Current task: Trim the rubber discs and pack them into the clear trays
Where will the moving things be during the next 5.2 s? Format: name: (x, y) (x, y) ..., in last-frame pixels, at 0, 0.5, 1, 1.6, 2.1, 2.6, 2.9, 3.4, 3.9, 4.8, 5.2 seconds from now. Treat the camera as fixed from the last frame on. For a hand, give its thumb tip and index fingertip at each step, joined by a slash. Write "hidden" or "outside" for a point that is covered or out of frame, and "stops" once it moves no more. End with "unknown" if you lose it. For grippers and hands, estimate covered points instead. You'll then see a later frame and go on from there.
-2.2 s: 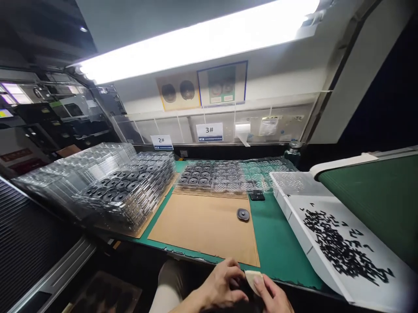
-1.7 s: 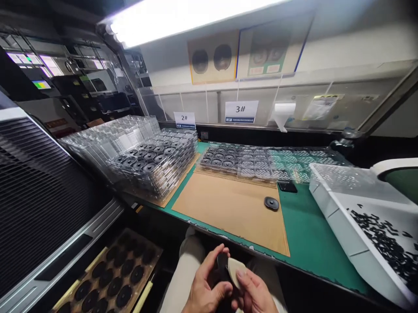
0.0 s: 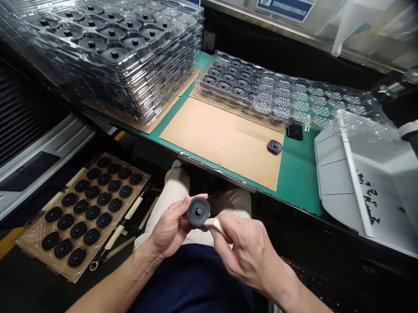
black rubber disc: (199, 212) (201, 222) (195, 205) (197, 204) (198, 211) (198, 206) (197, 205) (200, 209) (199, 210) (200, 219) (202, 223)
cream sponge pad: (214, 225) (215, 217) (211, 212) (209, 212) (211, 208) (209, 216) (213, 208) (212, 219) (210, 224) (218, 215) (216, 218)
left hand: (192, 196)/(206, 197) (198, 200)/(212, 214) (188, 193)/(200, 189) (190, 204)/(194, 185) (193, 199)/(204, 196) (196, 215)/(197, 188) (196, 216)/(193, 188) (193, 211)/(198, 191) (191, 206)/(199, 192) (198, 205)/(208, 205) (199, 204)/(210, 206)
right hand: (219, 223)/(224, 237) (220, 221)/(219, 229) (216, 212)/(221, 225) (212, 209)/(219, 224) (215, 213)/(219, 225) (209, 214)/(222, 228) (215, 215)/(222, 230) (217, 222)/(226, 236) (216, 222)/(223, 234) (222, 226)/(226, 237) (221, 222)/(227, 234)

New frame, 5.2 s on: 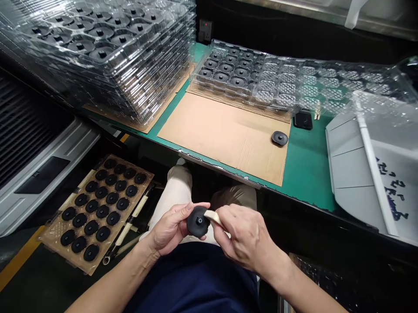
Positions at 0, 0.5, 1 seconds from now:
black rubber disc: (199, 222) (198, 236) (198, 196)
cream sponge pad: (213, 217) (197, 225) (203, 206)
left hand: (196, 203)/(208, 204) (200, 206)/(208, 224) (197, 212)/(192, 182)
right hand: (219, 221)/(224, 233) (209, 230)/(203, 222) (205, 214)/(215, 227)

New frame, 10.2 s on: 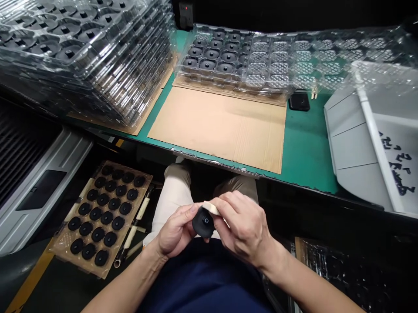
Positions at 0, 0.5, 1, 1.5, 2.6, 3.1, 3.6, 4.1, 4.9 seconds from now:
black rubber disc: (204, 223) (200, 225) (199, 222) (197, 221) (195, 210) (198, 212) (198, 213) (196, 217) (193, 207)
cream sponge pad: (211, 208) (201, 215) (197, 216) (200, 209) (207, 218) (214, 208) (215, 208) (212, 207) (213, 201)
left hand: (199, 205)/(214, 206) (197, 197)/(211, 210) (194, 198)/(209, 207) (190, 196)/(206, 206) (185, 210)/(193, 193) (189, 217)/(192, 196) (194, 225)/(188, 200) (185, 209)/(200, 198) (185, 215)/(186, 190)
right hand: (216, 215)/(211, 211) (210, 219)/(202, 212) (209, 215)/(202, 210) (206, 215)/(205, 212) (213, 220)/(216, 232) (219, 211)/(223, 223) (219, 216)/(223, 228) (216, 212)/(219, 221) (218, 208)/(224, 221)

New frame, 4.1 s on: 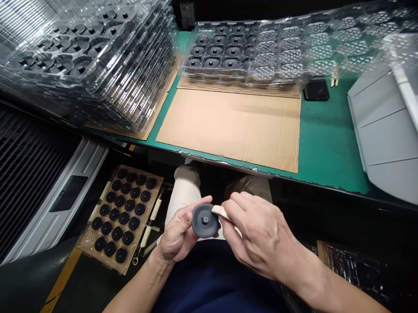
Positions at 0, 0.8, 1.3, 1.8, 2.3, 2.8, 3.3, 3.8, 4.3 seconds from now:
black rubber disc: (205, 221) (201, 211) (207, 237) (206, 207) (203, 211) (208, 216) (207, 213) (221, 216) (215, 219)
cream sponge pad: (221, 212) (222, 206) (205, 227) (213, 218) (221, 216) (219, 213) (287, 146) stops
left hand: (193, 212)/(209, 200) (193, 220)/(194, 193) (201, 211)/(219, 219) (205, 225)/(196, 198) (198, 224)/(192, 198) (209, 235)/(199, 205) (198, 226)/(195, 199) (214, 213)/(217, 196) (210, 209)/(206, 190)
right hand: (226, 216)/(230, 226) (228, 212)/(235, 226) (215, 233)/(213, 229) (219, 225)/(227, 242) (224, 219)/(226, 228) (222, 219)/(221, 228) (288, 159)/(293, 146) (226, 210)/(224, 232) (221, 216)/(216, 233)

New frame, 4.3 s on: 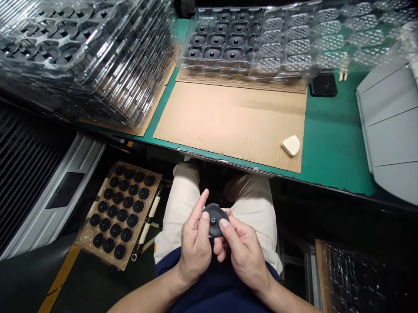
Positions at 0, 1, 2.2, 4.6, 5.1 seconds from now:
black rubber disc: (214, 221) (215, 230) (212, 232) hidden hidden
left hand: (209, 211)/(206, 190) (207, 243)/(210, 206) (197, 232)/(208, 228) outside outside
right hand: (221, 218)/(215, 235) (223, 218)/(219, 243) (228, 233)/(216, 218) unknown

